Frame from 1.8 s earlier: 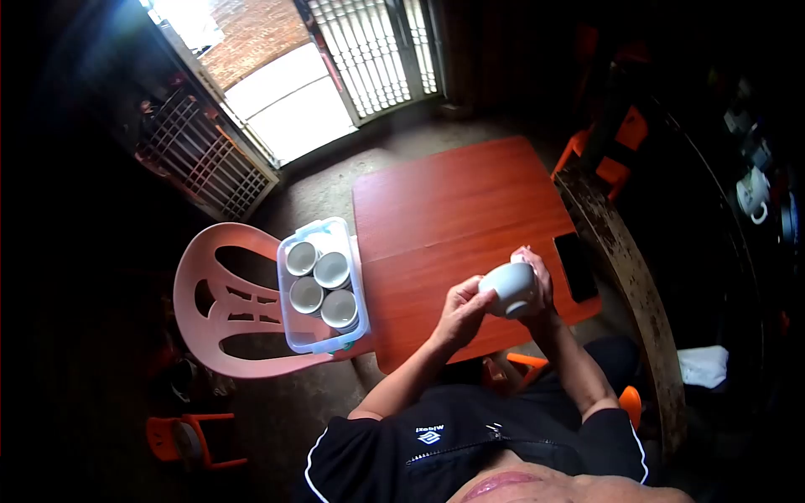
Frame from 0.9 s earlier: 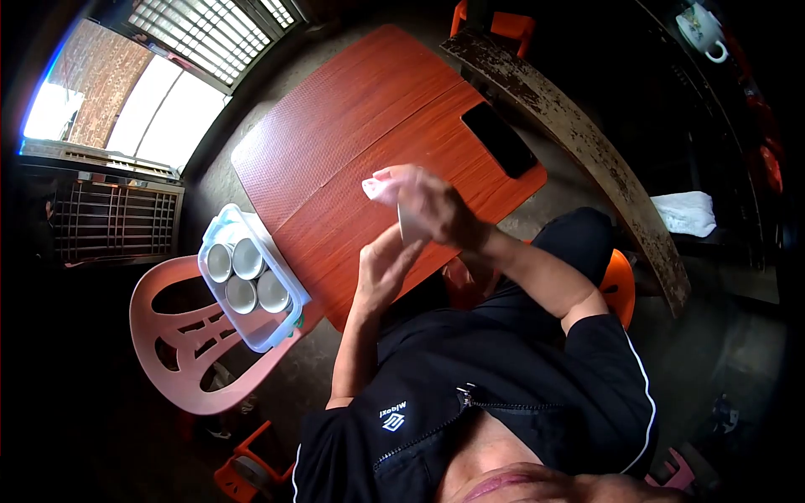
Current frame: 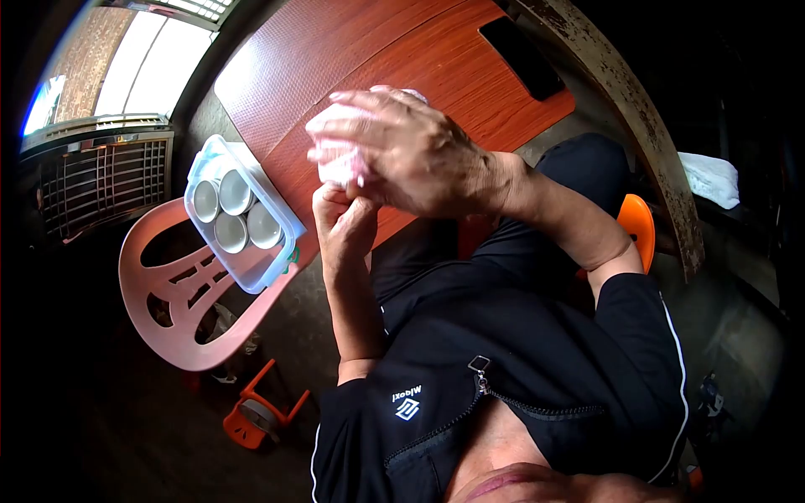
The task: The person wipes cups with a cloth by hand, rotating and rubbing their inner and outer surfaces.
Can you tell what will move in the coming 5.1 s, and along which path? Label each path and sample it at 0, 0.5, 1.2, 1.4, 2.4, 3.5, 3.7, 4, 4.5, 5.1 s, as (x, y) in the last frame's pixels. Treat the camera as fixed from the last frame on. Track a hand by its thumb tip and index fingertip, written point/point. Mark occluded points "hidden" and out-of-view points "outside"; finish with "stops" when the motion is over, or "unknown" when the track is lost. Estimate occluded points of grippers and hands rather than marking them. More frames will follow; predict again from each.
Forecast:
white ceramic cup: (393, 177) (384, 205) (427, 142) (444, 158) (415, 181) (420, 150) (414, 164) (423, 152) (421, 155) (420, 159)
pink cloth: (346, 146) (369, 174) (433, 126) (445, 118) (382, 145) (456, 124) (407, 134) (430, 115) (461, 126) (430, 122)
left hand: (370, 195)/(377, 183) (389, 226)/(396, 198) (418, 163)/(421, 144) (443, 181)/(442, 167) (407, 178)/(407, 144) (412, 168)/(412, 161) (427, 167)/(419, 158) (413, 169)/(415, 154) (426, 179)/(421, 162) (434, 174)/(426, 162)
right hand: (349, 191)/(329, 148) (374, 195)/(360, 163) (426, 131)/(426, 112) (429, 115)/(434, 126) (387, 151)/(378, 143) (417, 133)/(412, 117) (406, 148)/(401, 127) (403, 153)/(408, 124) (419, 133)/(420, 108) (418, 129)/(414, 123)

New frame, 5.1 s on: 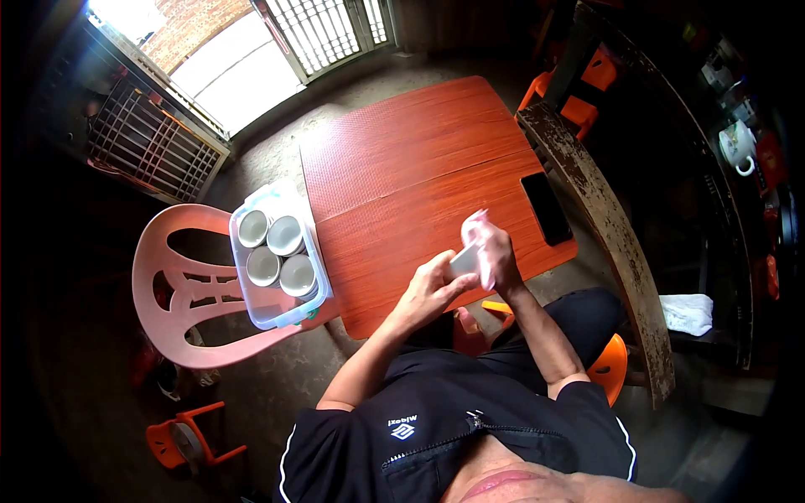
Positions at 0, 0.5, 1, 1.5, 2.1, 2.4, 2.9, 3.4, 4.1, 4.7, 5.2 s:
white ceramic cup: (467, 264) (457, 265) (464, 269) (463, 256) (452, 265) (461, 257) (465, 262) (472, 269) (462, 282) (455, 264) (454, 259)
pink cloth: (479, 241) (472, 252) (475, 253) (486, 271) (458, 255) (488, 259) (488, 250) (493, 252) (464, 265) (462, 240) (478, 249)
left hand: (474, 276)/(469, 268) (462, 280)/(462, 268) (467, 284)/(464, 273) (457, 263)/(455, 260) (463, 280)/(456, 275) (455, 273)/(454, 264) (465, 284)/(466, 273) (471, 303)/(473, 290) (468, 300)/(472, 290) (462, 291)/(464, 273) (459, 290)/(465, 272)
right hand: (472, 244)/(467, 239) (462, 249)/(462, 242) (465, 245)/(467, 249) (449, 255)/(456, 237) (452, 250)/(453, 244) (446, 252)/(460, 234) (453, 254)/(466, 236) (473, 225)/(472, 237) (455, 255)/(456, 258) (466, 237)/(446, 231) (467, 231)/(446, 233)

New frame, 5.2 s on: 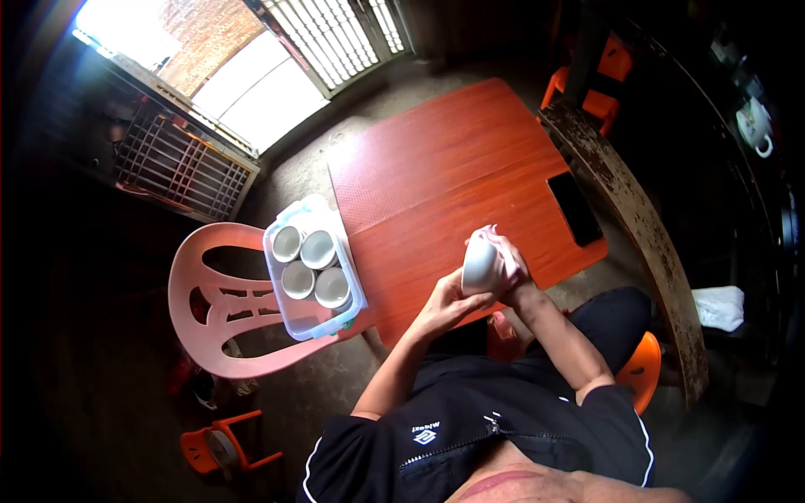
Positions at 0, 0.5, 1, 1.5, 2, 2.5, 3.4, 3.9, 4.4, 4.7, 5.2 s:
white ceramic cup: (482, 267) (463, 271) (481, 277) (488, 313) (478, 290) (486, 285) (480, 304) (479, 292) (478, 281) (474, 287) (480, 293)
pink cloth: (506, 255) (489, 268) (493, 248) (479, 288) (484, 269) (496, 261) (479, 281) (467, 254) (490, 259) (484, 264) (477, 271)
left hand: (488, 297)/(494, 279) (445, 272)/(468, 257) (486, 300)/(492, 282) (468, 305)/(488, 280) (486, 311)/(490, 292) (488, 310)/(493, 299) (468, 299)/(485, 280) (486, 291)/(488, 274) (485, 302)/(488, 286) (479, 301)/(487, 287) (494, 304)/(495, 296)
right hand: (493, 238)/(474, 241) (487, 263)/(469, 245) (498, 257)/(478, 240) (482, 281)/(459, 286) (478, 273)/(468, 267) (485, 249)/(478, 261) (473, 265)/(461, 270) (461, 271)/(455, 259) (486, 253)/(471, 255) (481, 244)/(469, 252) (475, 259)/(472, 261)

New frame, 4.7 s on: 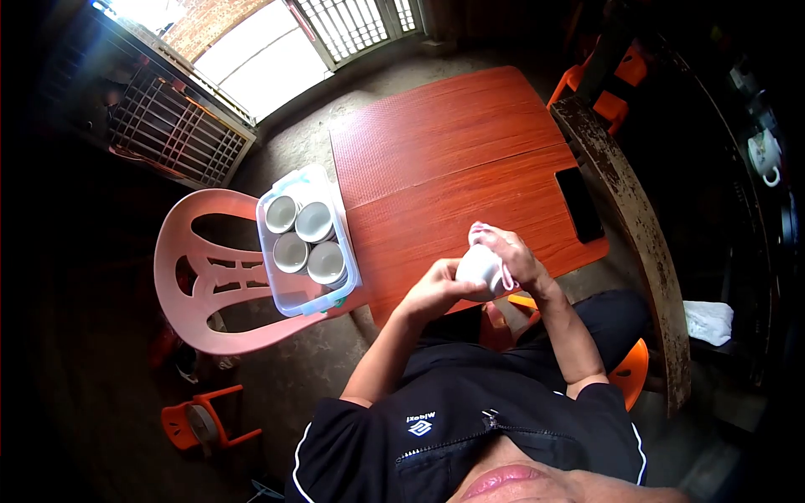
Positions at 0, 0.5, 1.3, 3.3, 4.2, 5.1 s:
white ceramic cup: (481, 273) (486, 280) (503, 257) (499, 271) (455, 223) (479, 266)
pink cloth: (493, 250) (486, 256) (519, 242) (505, 238) (503, 230) (475, 237)
left hand: (485, 288)/(493, 274) (499, 292)/(501, 285) (503, 292)/(507, 277) (468, 260)/(489, 248) (466, 238)/(464, 220) (482, 282)/(483, 268)
right hand: (491, 229)/(477, 236) (485, 244)/(481, 246) (491, 245)/(487, 232) (507, 232)/(487, 233) (506, 230)/(489, 233) (488, 250)/(472, 238)

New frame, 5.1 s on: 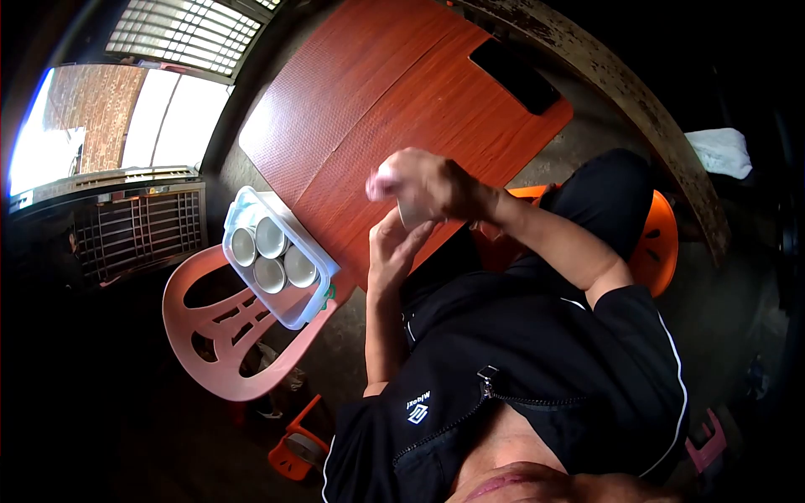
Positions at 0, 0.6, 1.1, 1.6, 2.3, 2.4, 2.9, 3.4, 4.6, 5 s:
white ceramic cup: (413, 209) (423, 181) (428, 177) (388, 165) (380, 187) (380, 185) (402, 188) (393, 197) (377, 192) (386, 192)
pink cloth: (382, 186) (394, 154) (423, 138) (414, 160) (394, 173) (405, 171) (412, 153) (386, 216) (401, 197) (405, 208)
left hand: (423, 224)/(420, 207) (440, 215)/(431, 194) (442, 209)/(436, 187) (380, 189)/(380, 163) (363, 202)/(373, 178) (358, 200)/(370, 174) (392, 195)/(371, 164) (354, 181)/(393, 164) (345, 193)/(361, 164) (344, 185)/(382, 164)
right hand: (404, 192)/(382, 187) (419, 143)/(395, 156) (435, 137)/(412, 147) (416, 176)/(408, 147) (398, 197)/(393, 168) (402, 191)/(395, 164) (418, 146)/(402, 169) (400, 240)/(386, 226) (393, 222)/(389, 231) (400, 241)/(396, 230)

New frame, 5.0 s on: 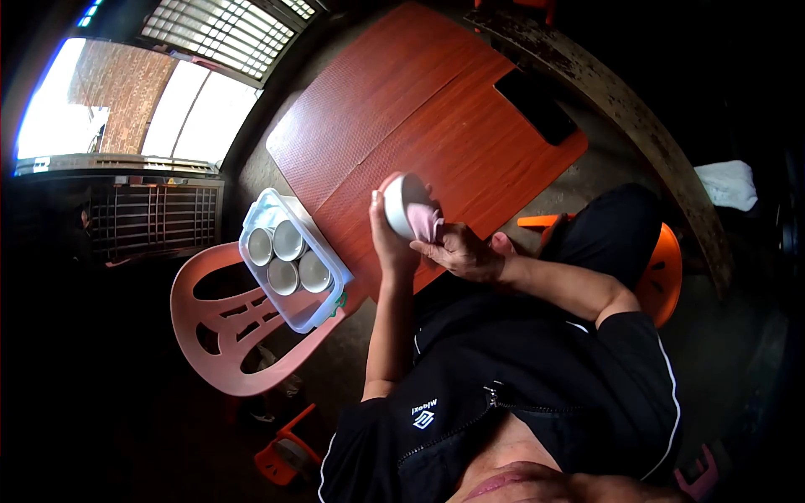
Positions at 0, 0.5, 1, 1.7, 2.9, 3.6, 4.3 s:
white ceramic cup: (409, 206) (397, 219) (401, 206) (405, 220) (402, 207) (399, 198) (404, 219)
pink cloth: (425, 223) (427, 232) (426, 230) (410, 239) (420, 227) (420, 204) (434, 198)
left hand: (370, 195)/(408, 179) (385, 207)/(387, 179) (377, 192)/(393, 172) (380, 190)/(413, 188) (367, 190)/(401, 175) (375, 199)/(387, 171) (373, 191)/(411, 188)
right hand: (418, 253)/(415, 242) (415, 250)/(414, 248) (414, 248)/(411, 241) (427, 255)/(410, 248) (421, 244)/(413, 234) (416, 238)/(409, 230) (419, 240)/(403, 221)

